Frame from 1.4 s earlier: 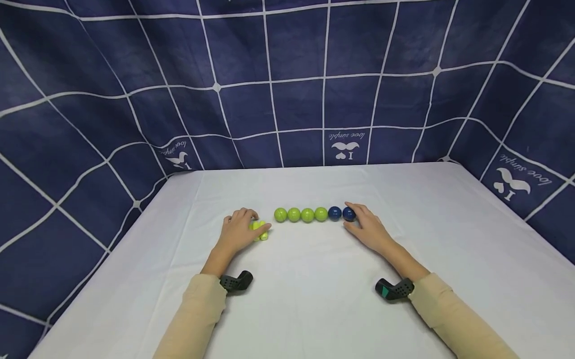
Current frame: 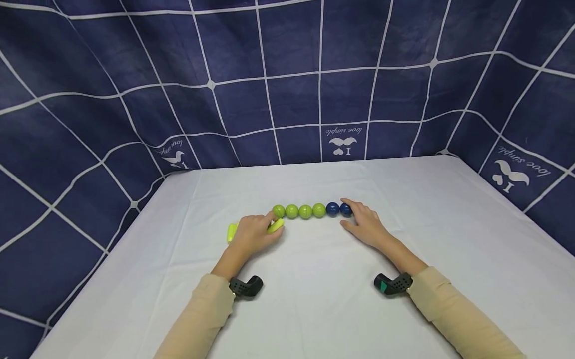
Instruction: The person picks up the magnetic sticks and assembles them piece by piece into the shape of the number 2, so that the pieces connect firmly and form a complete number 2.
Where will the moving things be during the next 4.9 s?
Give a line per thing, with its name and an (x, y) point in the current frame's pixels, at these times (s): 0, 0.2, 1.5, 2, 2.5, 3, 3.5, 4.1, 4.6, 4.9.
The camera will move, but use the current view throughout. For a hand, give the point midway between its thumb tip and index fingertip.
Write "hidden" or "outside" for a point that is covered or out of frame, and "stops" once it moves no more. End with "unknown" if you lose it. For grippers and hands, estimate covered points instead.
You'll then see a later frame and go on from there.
lime green magnetic stick: (275, 226) (305, 240) (304, 228) (304, 228) (307, 232) (307, 232) (307, 232) (309, 236) stops
dark blue magnetic ball: (346, 210) (346, 209) (336, 231) (334, 227) (330, 232) stops
left hand: (276, 228) (305, 242) (310, 231) (310, 230) (312, 235) (313, 236) (314, 235) (314, 239) (280, 208) (281, 211)

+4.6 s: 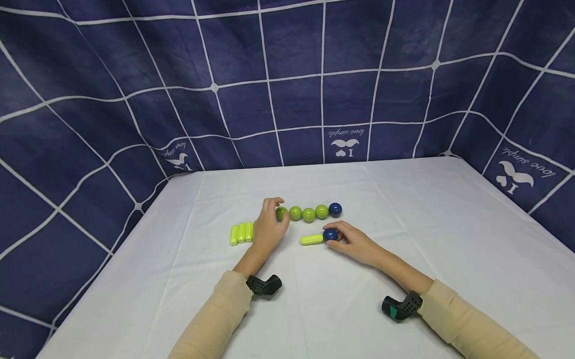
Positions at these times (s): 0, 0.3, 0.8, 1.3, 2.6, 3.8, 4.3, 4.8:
lime green magnetic stick: (312, 239) (312, 240) (312, 239) (322, 238) (325, 233) (319, 231) stops
lime green magnetic stick: (256, 231) (256, 231) (256, 231) (256, 231) (256, 231) (256, 231) (263, 224) (287, 225)
dark blue magnetic ball: (331, 235) (330, 236) (330, 235) (340, 235) (343, 231) (337, 230) stops
green magnetic ball: (281, 213) (283, 213) (284, 219) (299, 236) (306, 234) (298, 230) stops
left hand: (282, 209) (284, 212) (284, 220) (302, 242) (310, 237) (258, 238) (263, 228) (288, 231)

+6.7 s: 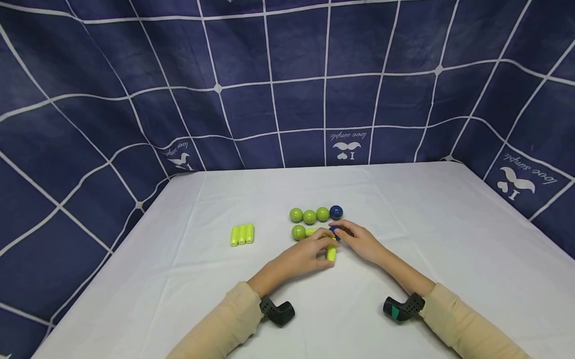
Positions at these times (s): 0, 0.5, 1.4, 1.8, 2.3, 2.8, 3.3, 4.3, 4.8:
green magnetic ball: (296, 215) (296, 215) (296, 215) (296, 215) (296, 215) (290, 215) (286, 212) (336, 275) (337, 270)
left hand: (335, 258) (338, 260) (338, 258) (303, 216) (294, 208) (289, 213) (287, 212) (340, 281) (340, 277)

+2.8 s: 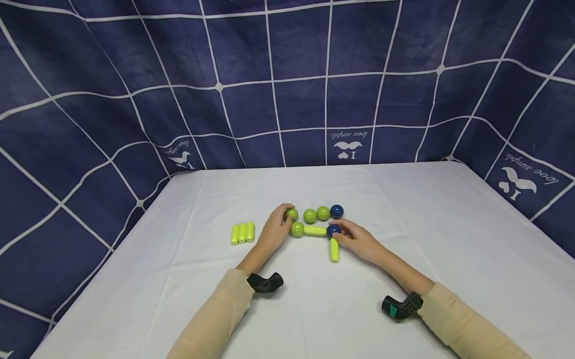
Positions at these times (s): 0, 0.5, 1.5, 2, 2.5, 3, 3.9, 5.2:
lime green magnetic stick: (250, 232) (250, 232) (250, 232) (250, 232) (250, 232) (250, 232) (250, 232) (288, 237)
green magnetic ball: (291, 214) (287, 211) (336, 274) (338, 269) (338, 267) stops
left hand: (289, 212) (288, 211) (340, 280) (341, 276) (340, 271) (339, 269) (293, 223) (287, 245)

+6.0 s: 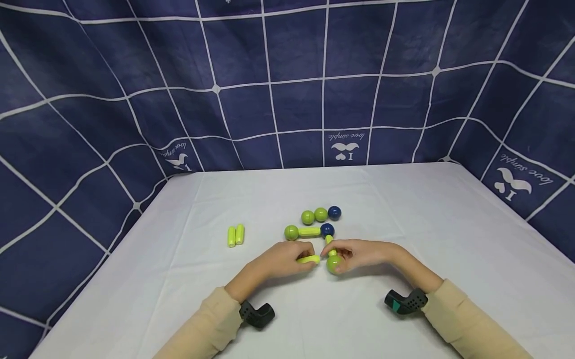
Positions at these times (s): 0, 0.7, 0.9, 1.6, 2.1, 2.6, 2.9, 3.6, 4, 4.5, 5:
green magnetic ball: (307, 217) (307, 217) (307, 217) (307, 217) (307, 217) (307, 217) (307, 217) (307, 217) (307, 216) (293, 215) (279, 213)
left hand: (311, 267) (315, 266) (316, 267) (319, 270) (319, 272) (320, 271) (311, 259) (304, 218) (307, 222) (293, 215) (278, 215)
right hand: (326, 266) (325, 267) (325, 266) (321, 252) stops

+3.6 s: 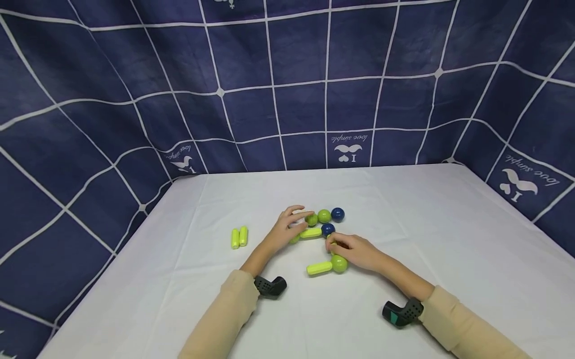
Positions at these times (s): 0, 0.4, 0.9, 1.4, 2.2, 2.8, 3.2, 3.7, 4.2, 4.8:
lime green magnetic stick: (333, 247) (333, 246) (334, 247) (333, 246) (329, 237) (328, 236) (331, 234) (328, 231) stops
lime green magnetic stick: (319, 268) (319, 268) (319, 268) (319, 268) (318, 267) (317, 261) (317, 257) stops
green magnetic ball: (295, 238) (295, 238) (295, 238) (295, 238) (293, 233) (292, 230) (294, 229) (292, 226) stops
green magnetic ball: (340, 263) (340, 263) (340, 263) (340, 263) (336, 261) (335, 259) (336, 255) (334, 252) stops
green magnetic ball: (311, 219) (310, 217) (296, 216) (282, 215) (297, 245) (299, 253) (297, 257) stops
green magnetic ball: (324, 216) (324, 216) (324, 216) (324, 216) (324, 216) (324, 216) (324, 215) (321, 213) (318, 211) (311, 211)
left hand: (307, 220) (310, 223) (296, 216) (281, 216) (301, 245) (302, 257) (307, 261) (306, 261) (306, 257) (240, 225)
right hand: (325, 251) (325, 251) (325, 251) (325, 251) (320, 271) (318, 267) (319, 264) (320, 258) stops

